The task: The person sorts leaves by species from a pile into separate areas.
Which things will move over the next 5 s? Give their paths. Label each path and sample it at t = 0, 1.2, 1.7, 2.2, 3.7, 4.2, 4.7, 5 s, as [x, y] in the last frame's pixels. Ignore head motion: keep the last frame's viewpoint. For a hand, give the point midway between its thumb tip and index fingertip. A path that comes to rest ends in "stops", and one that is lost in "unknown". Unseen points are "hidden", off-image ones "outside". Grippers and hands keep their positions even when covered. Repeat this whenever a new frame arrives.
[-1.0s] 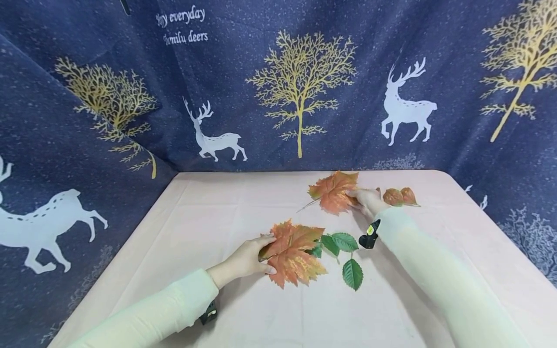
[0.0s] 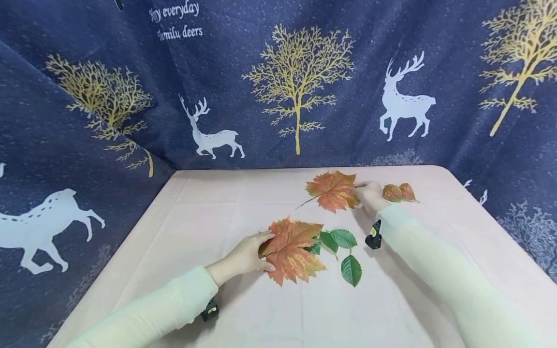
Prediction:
orange maple leaf: [291, 249] [292, 251] [292, 249] [293, 246] [328, 190] [320, 192] [312, 194] [308, 195]
left hand: [274, 251] [274, 252] [274, 252] [274, 251] [284, 250] [284, 259] [288, 261] [291, 259]
right hand: [353, 186] [305, 223] [305, 223] [303, 218] [345, 174] unknown

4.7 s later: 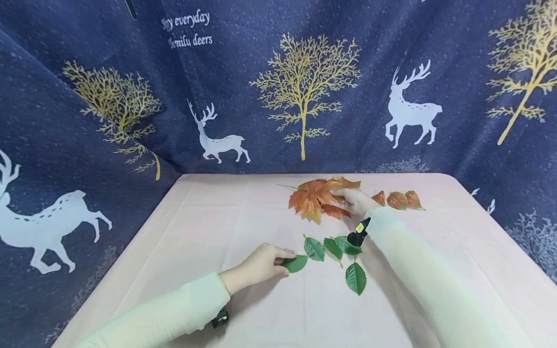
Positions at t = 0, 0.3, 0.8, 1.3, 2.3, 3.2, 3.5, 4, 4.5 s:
green rose leaf: [347, 246] [347, 246] [347, 246] [347, 246] [348, 245] [349, 243] [346, 240] [332, 227] [317, 214]

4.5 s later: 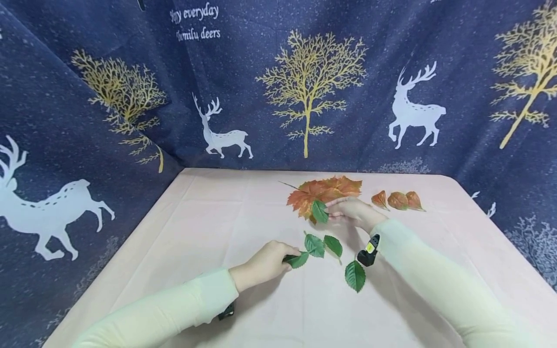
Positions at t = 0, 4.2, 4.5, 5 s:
green rose leaf: [319, 212] [273, 197] stops
right hand: [325, 209] [312, 189] [317, 188] [327, 204]

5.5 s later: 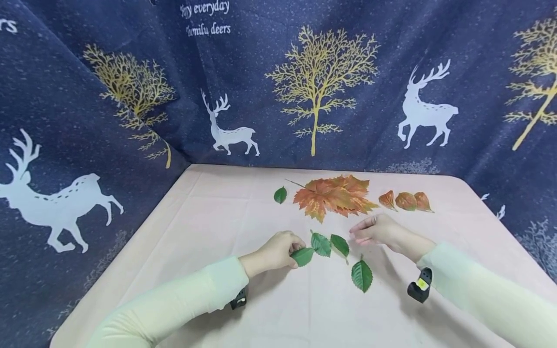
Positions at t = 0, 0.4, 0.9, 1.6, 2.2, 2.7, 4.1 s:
green rose leaf: [303, 256] [303, 256] [302, 255] [299, 254] [296, 253] [292, 244] [270, 194]
green rose leaf: [362, 276] [362, 276] [363, 280] [371, 281] stops
left hand: [300, 258] [300, 260] [299, 259] [295, 254] [291, 252] [286, 242] [264, 196]
right hand: [351, 235] [356, 255] [360, 268] [363, 265] [369, 270] [373, 275] [373, 273]

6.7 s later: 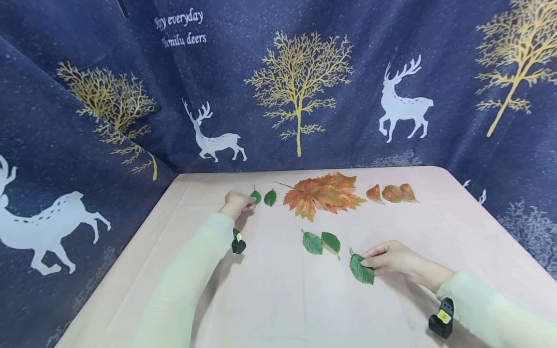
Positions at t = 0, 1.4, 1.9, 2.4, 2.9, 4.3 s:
green rose leaf: [312, 244] [312, 244] [314, 246] [310, 253] [306, 257] [293, 212]
left hand: [251, 200] [310, 229] [314, 241] [310, 246] [304, 250] [286, 211]

